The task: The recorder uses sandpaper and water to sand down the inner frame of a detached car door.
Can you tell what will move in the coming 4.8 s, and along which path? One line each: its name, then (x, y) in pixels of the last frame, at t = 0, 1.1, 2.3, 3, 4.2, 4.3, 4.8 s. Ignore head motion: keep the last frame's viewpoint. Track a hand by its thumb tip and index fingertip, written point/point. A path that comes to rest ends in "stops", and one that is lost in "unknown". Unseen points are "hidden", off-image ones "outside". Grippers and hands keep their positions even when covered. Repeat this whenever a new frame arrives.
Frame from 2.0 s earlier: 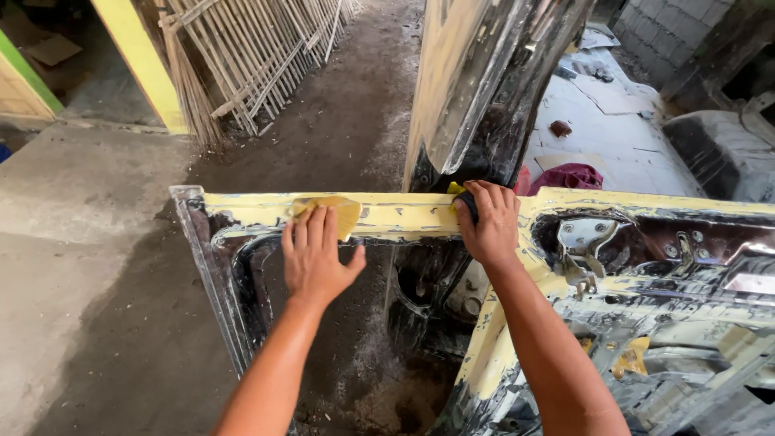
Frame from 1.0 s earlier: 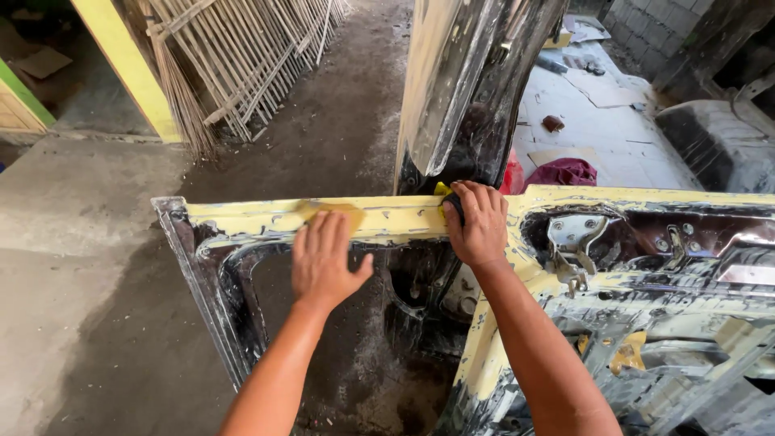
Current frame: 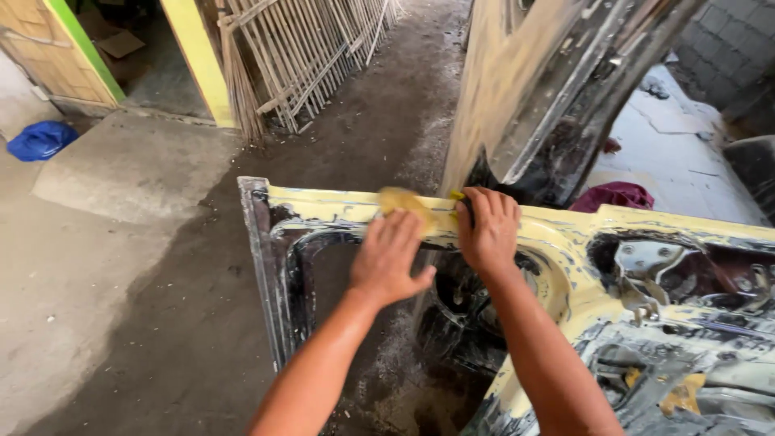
yellow sandpaper piece: (406, 208) (367, 203) (314, 190) (256, 183) (336, 199) (282, 200) (301, 199)
yellow and dark sponge: (461, 201) (411, 198) stops
left hand: (426, 268)/(411, 218) (397, 265)/(375, 210) (360, 253)/(332, 199) (321, 232)/(286, 191) (374, 259)/(354, 206) (336, 244)/(308, 205) (347, 248)/(322, 204)
right hand: (460, 205)/(466, 190) (409, 199)/(415, 185) stops

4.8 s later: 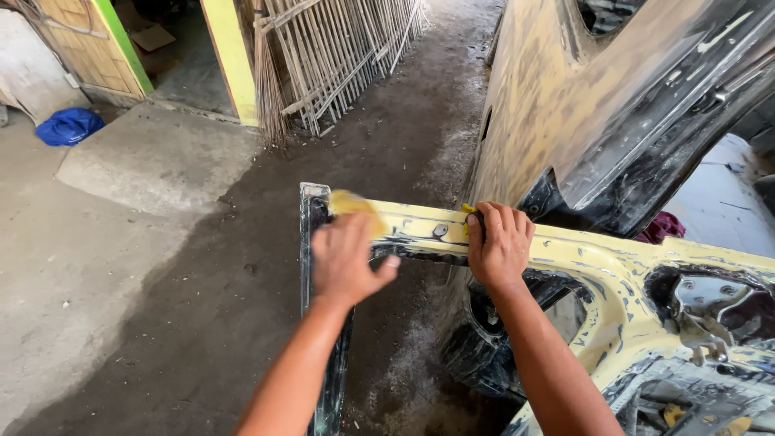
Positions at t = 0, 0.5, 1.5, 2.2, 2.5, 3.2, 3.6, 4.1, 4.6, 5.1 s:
yellow sandpaper piece: (357, 212) (318, 210) (385, 213) (486, 222) (570, 244) (503, 216) (528, 214) (554, 223) (566, 229) (526, 229)
yellow and dark sponge: (473, 216) (471, 213) (559, 228) (615, 237) stops
left hand: (403, 264)/(377, 218) (385, 246)/(335, 211) (441, 270)/(410, 221) (522, 280)/(490, 228) (579, 320)/(562, 266) (542, 291)/(520, 229) (553, 297)/(524, 241) (576, 307)/(552, 235) (585, 303)/(559, 238) (517, 227)/(501, 193)
right hand: (472, 216)/(479, 203) (471, 214)/(478, 203) (553, 245)/(562, 223) (612, 246)/(620, 228) (630, 247)/(632, 230) (628, 248)/(635, 230) (628, 249)/(635, 232) stops

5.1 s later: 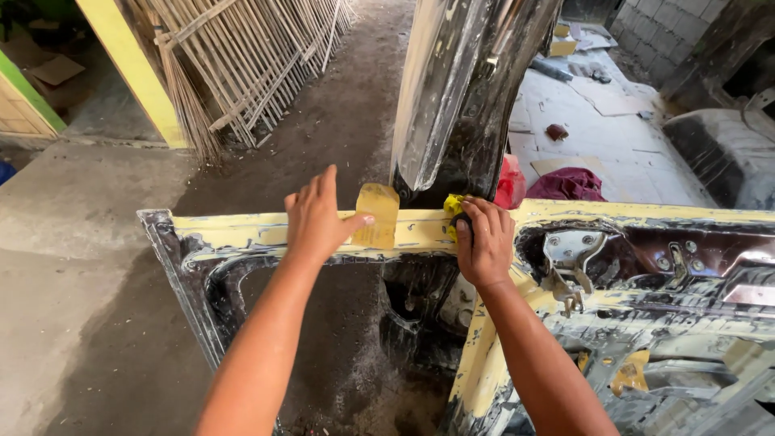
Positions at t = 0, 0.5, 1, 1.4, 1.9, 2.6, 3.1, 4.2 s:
yellow sandpaper piece: (377, 216) (394, 216) (391, 217) (433, 213) (432, 219) (335, 216) (239, 219) (387, 217)
yellow and dark sponge: (455, 212) (455, 211) (456, 213) (457, 213) (456, 211) (453, 213) hidden (412, 212)
left hand: (367, 214)/(346, 184) (393, 219)/(381, 211) (395, 219)/(384, 211) (425, 220)/(410, 217) (422, 215)/(409, 218) (336, 222)/(322, 209) (235, 227)/(218, 222) (369, 214)/(359, 208)
right hand: (461, 221)/(466, 204) (459, 221)/(463, 203) (458, 222)/(462, 204) (460, 221)/(464, 203) (460, 222)/(464, 204) (449, 223)/(460, 202) (263, 235)/(261, 200) (414, 220)/(421, 198)

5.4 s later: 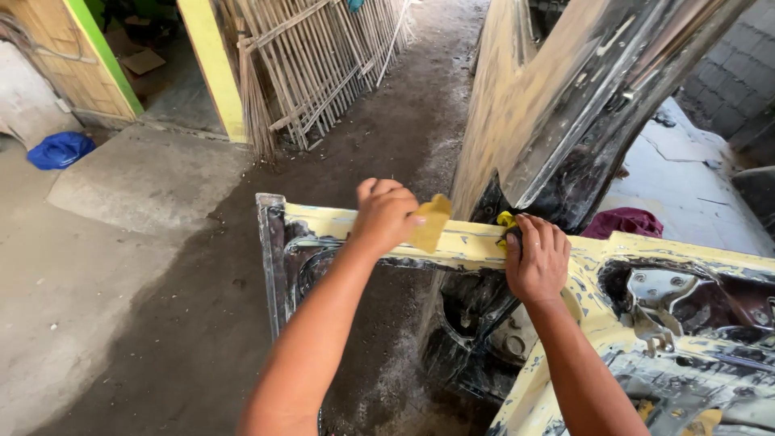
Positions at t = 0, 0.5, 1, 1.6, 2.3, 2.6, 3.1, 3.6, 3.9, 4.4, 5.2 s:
yellow sandpaper piece: (430, 223) (366, 212) (356, 207) (403, 223) (479, 238) (453, 231) (355, 220) (290, 206) (288, 204) (228, 201) (443, 240)
yellow and dark sponge: (509, 228) (508, 228) (510, 228) (513, 229) (513, 228) (516, 228) (501, 228) (324, 202) (395, 218) (276, 215) (525, 235)
left hand: (412, 220)/(408, 211) (355, 214)/(349, 204) (350, 209)/(342, 205) (398, 226)/(388, 213) (466, 237)/(461, 218) (449, 234)/(444, 205) (355, 226)/(352, 203) (277, 203)/(271, 201) (276, 202)/(270, 205) (217, 196)/(212, 188) (431, 232)/(426, 221)
right hand: (510, 235)/(519, 216) (511, 234)/(520, 216) (511, 235)/(520, 216) (513, 237)/(524, 217) (516, 235)/(525, 216) (515, 235)/(525, 217) (494, 245)/(511, 214) (333, 230)/(321, 206) (383, 235)/(386, 220) (283, 241)/(280, 227) (523, 249)/(535, 231)

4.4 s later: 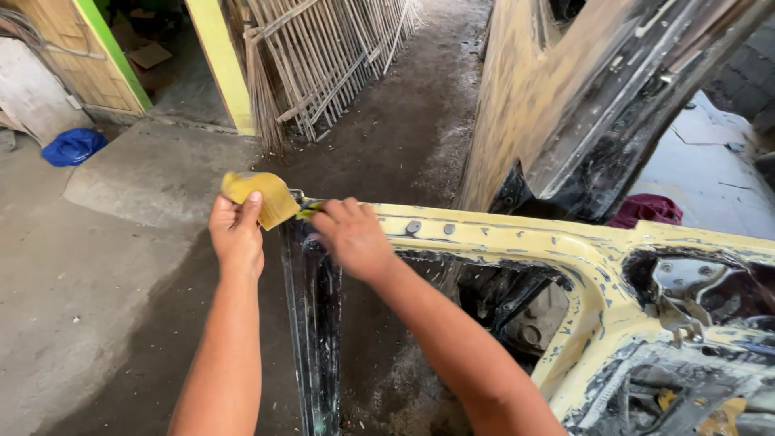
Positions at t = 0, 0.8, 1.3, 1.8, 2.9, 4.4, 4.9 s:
yellow sandpaper piece: (262, 199) (476, 232) (494, 235) (484, 230) (456, 232) (445, 218) (353, 212)
yellow and dark sponge: (311, 212) (559, 226) (560, 224) (561, 223) (565, 226) (561, 221) (498, 216)
left hand: (251, 195)/(246, 187) (463, 225)/(458, 214) (486, 230)/(481, 217) (482, 231)/(473, 211) (460, 233)/(447, 187) (448, 219)/(436, 190) (359, 218)/(350, 195)
right hand: (319, 237)/(316, 223) (557, 240)/(569, 222) (557, 239)/(570, 222) (555, 240)/(569, 223) (561, 239)/(573, 221) (555, 234)/(568, 216) (499, 232)/(512, 210)

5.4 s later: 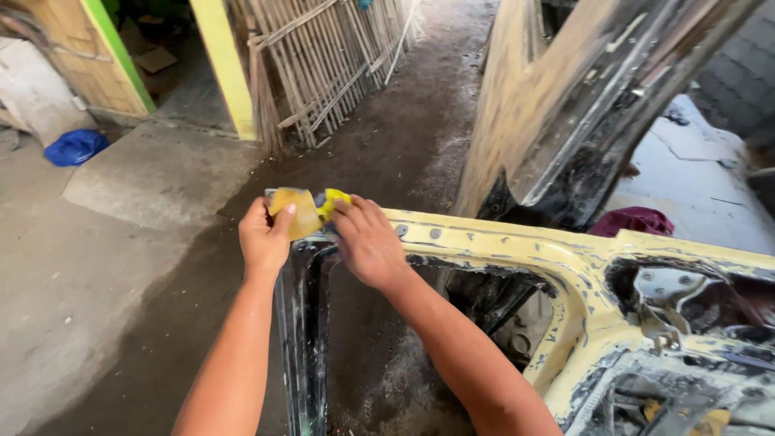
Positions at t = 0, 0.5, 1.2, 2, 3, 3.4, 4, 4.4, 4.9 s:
yellow sandpaper piece: (294, 212) (434, 226) (477, 222) (506, 233) (412, 221) (385, 220) (447, 217) (441, 220) (499, 229)
yellow and dark sponge: (332, 203) (547, 234) (562, 237) (564, 237) (568, 242) (416, 216) (569, 253) (570, 251) (566, 246)
left hand: (284, 201)/(279, 202) (425, 226)/(418, 219) (483, 226)/(468, 201) (505, 234)/(490, 217) (421, 227)/(404, 197) (393, 223)/(374, 191) (488, 264)/(455, 224) (478, 277)/(462, 234) (508, 282)/(509, 229)
right hand: (340, 238)/(334, 210) (540, 253)/(550, 235) (553, 257)/(570, 239) (554, 255)/(569, 236) (558, 257)/(573, 239) (420, 245)/(424, 222) (565, 262)/(580, 248) (563, 262)/(579, 248) (558, 258)/(574, 242)

